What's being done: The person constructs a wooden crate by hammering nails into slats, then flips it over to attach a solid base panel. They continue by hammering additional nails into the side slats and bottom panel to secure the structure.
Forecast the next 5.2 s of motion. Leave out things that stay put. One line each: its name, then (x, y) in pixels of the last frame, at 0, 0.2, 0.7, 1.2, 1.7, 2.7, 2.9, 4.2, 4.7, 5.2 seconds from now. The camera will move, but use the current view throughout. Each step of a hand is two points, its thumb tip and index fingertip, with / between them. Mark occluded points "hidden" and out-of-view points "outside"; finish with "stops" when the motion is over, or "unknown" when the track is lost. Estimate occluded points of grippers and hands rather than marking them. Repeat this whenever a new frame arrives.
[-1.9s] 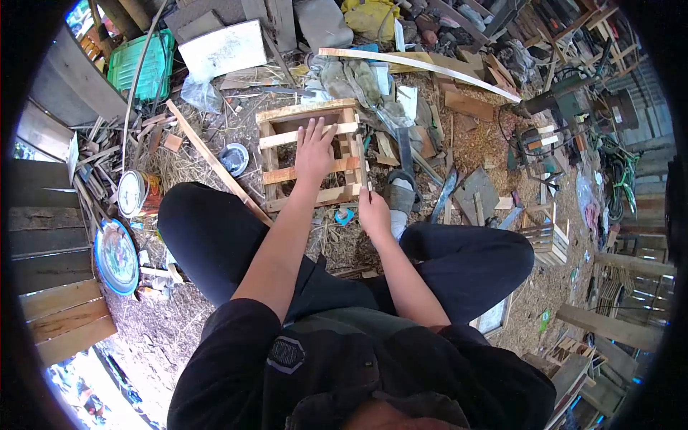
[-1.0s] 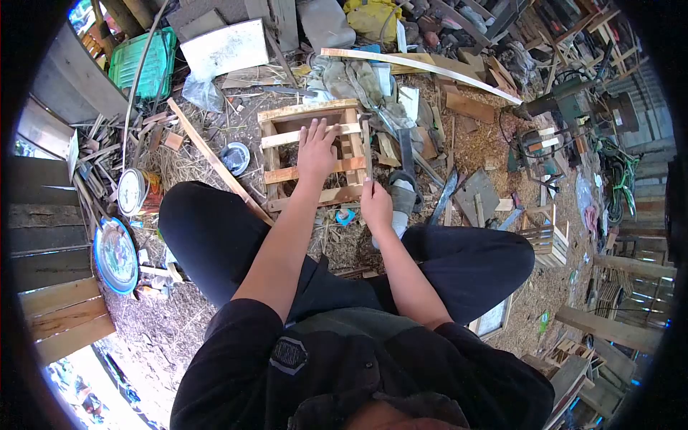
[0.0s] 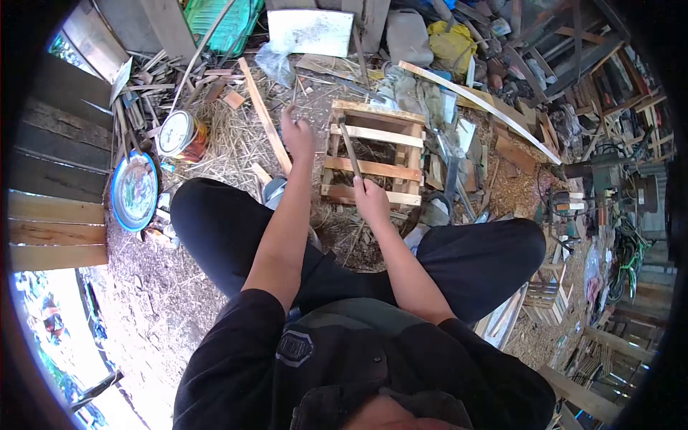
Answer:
wooden-handled hammer: (350, 152) (346, 149) (336, 141) (323, 138) (328, 133) (364, 131) (399, 127) (449, 159) (439, 156) (446, 167)
small metal nail: hidden hidden hidden hidden hidden hidden hidden hidden (406, 139) (423, 136)
left hand: (301, 122)/(296, 105) (275, 146)/(266, 137) (294, 155)/(293, 150) (300, 140)/(298, 137) (302, 139)/(300, 138) (314, 116)/(316, 126) (358, 123)/(359, 128) (408, 178)/(409, 173) (406, 143)/(405, 138) (425, 137)/(425, 134)
right hand: (357, 177)/(361, 192) (351, 177)/(356, 193) (339, 173)/(350, 188) (329, 164)/(338, 176) (333, 161)/(338, 173) (349, 158)/(349, 168) (374, 150)/(372, 159) (421, 179)/(420, 187) (420, 170)/(416, 179) (429, 179)/(421, 188)

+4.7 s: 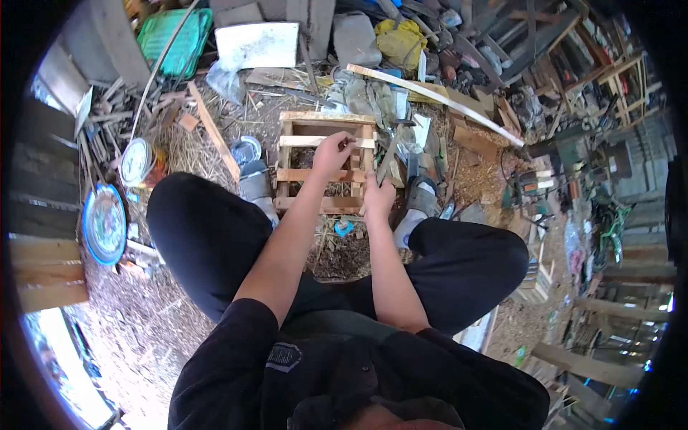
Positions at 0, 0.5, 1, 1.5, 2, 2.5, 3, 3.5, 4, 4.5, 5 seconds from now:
wooden-handled hammer: (389, 154) (399, 164) (389, 167) (382, 162) (379, 159) (377, 164) (389, 157) (379, 161) (384, 157) stops
small metal nail: (354, 142) (373, 136) stops
left hand: (354, 145)/(353, 141) (374, 137)/(374, 134) (374, 140)/(374, 136) (371, 141)/(372, 136) (371, 143)/(369, 127) stops
right hand: (372, 170)/(369, 180) (382, 178)/(376, 189) (373, 184)/(368, 194) (368, 183)/(367, 195) (381, 187)/(371, 200) (380, 189)/(373, 201) (389, 187)/(376, 194) (383, 189)/(374, 202) stops

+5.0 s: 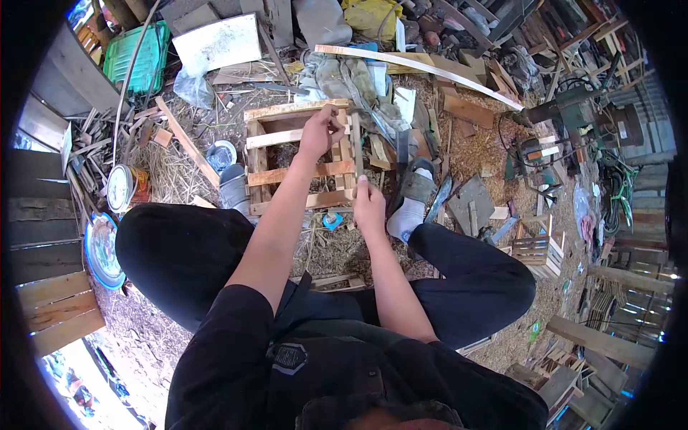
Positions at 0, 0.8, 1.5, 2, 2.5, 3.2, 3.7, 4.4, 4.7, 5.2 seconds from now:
wooden-handled hammer: (357, 145) (360, 141) (363, 148) (356, 149) (357, 148) (352, 144) (361, 144) (381, 154) (362, 134) (353, 156)
left hand: (344, 130)/(338, 115) (343, 130)/(337, 116) (326, 110)/(324, 99) (317, 102)/(304, 88) (315, 102)/(301, 90) (315, 103)/(302, 98) stops
right hand: (363, 177)/(356, 195) (362, 179)/(353, 193) (364, 183)/(354, 200) (358, 181)/(354, 195) (362, 179)/(359, 197) (356, 181)/(355, 195) (360, 179)/(355, 197) (376, 179)/(363, 191) (355, 177)/(352, 191) (360, 181)/(364, 191)

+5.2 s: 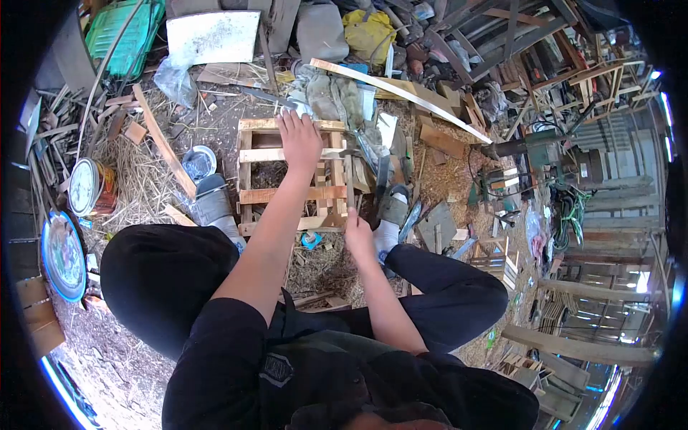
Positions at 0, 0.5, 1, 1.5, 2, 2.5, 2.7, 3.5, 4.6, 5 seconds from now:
wooden-handled hammer: (349, 182) (359, 175) (386, 180) (354, 178) (369, 176) (376, 171) (382, 172) (375, 178) (363, 182) (362, 187)
slatted wooden crate with white base panel: (292, 175) (292, 175) (292, 175) (292, 175) (293, 176) (291, 175) (295, 157) (294, 140) (300, 164) (297, 153)
left hand: (315, 123)/(304, 117) (313, 124)/(303, 118) (313, 124)/(304, 120) (316, 125)/(309, 113) (306, 150)/(294, 144) (312, 161)/(291, 152) (315, 140)/(293, 129) (302, 175)/(292, 168) (283, 174)/(272, 123) (298, 128)/(281, 88)
right hand: (356, 208)/(356, 216) (360, 206)/(351, 222) (371, 207)/(359, 220) (360, 208)/(350, 224) (366, 200)/(350, 218) (370, 197)/(349, 211) (373, 197)/(353, 213) (372, 201)/(355, 220) (356, 202)/(340, 216) (351, 208)/(333, 214)

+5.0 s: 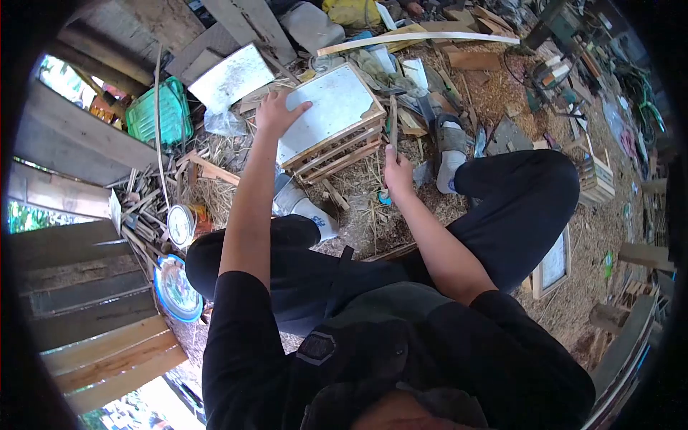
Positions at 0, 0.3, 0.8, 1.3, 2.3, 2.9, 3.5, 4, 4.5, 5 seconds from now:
wooden-handled hammer: (393, 126) (397, 124) (400, 122) (402, 138) (402, 136) (421, 123) (387, 88) (379, 92) (535, 21) hidden
slatted wooden crate with white base panel: (326, 123) (329, 128) (319, 126) (319, 126) (319, 126) (319, 126) (319, 126) (336, 130) (403, 81) (536, 99)
left hand: (311, 104)/(286, 84) (309, 96)/(285, 101) (338, 104)/(322, 86) (335, 101)/(321, 82) (335, 102)/(321, 84) (346, 110)/(327, 90) (311, 132)/(274, 116) (291, 138)/(276, 141) (261, 55)/(279, 52) outside
right hand: (390, 147)/(382, 160) (391, 149)/(390, 160) (410, 156)/(410, 175) (417, 166)/(420, 184) (414, 160)/(416, 182) (427, 156)/(426, 180) (388, 117)/(392, 131) (378, 121)/(384, 116) (506, 82)/(517, 74) (647, 132)/(637, 132)

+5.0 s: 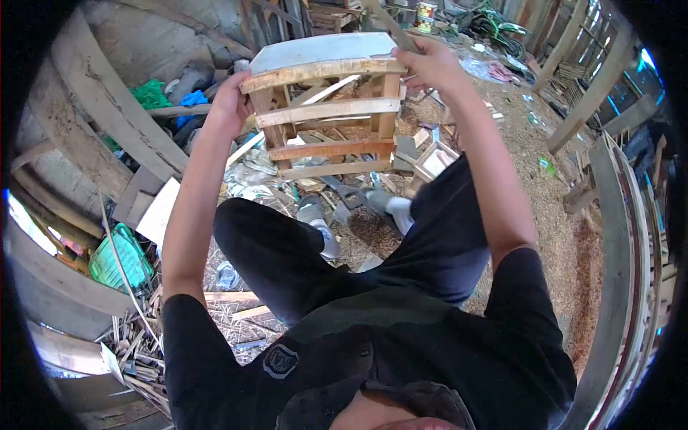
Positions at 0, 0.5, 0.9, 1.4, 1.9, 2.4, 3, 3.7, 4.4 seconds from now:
wooden-handled hammer: (389, 24) (517, 98) (554, 142) (548, 161) (546, 165) (546, 165) (547, 161) (546, 172) (569, 188)
slatted wooden crate with white base panel: (327, 104) (446, 115) (489, 141) (487, 154) (486, 158) (487, 158) (487, 157) (491, 151) (491, 151)
left hand: (248, 71)/(261, 74) (398, 67)/(403, 72) (447, 95)/(453, 99) (456, 106)/(463, 113) (455, 110)/(461, 114) (457, 111)/(462, 114) (465, 109)/(461, 101) (514, 139)/(518, 131) (524, 146)/(519, 132)
right hand: (392, 52)/(399, 58) (508, 116)/(505, 119) (542, 151)/(538, 154) (535, 171)/(533, 172) (532, 177)/(533, 177) (533, 176)/(534, 176) (535, 176)/(535, 176) (540, 197)/(544, 192) (561, 226)/(568, 210)

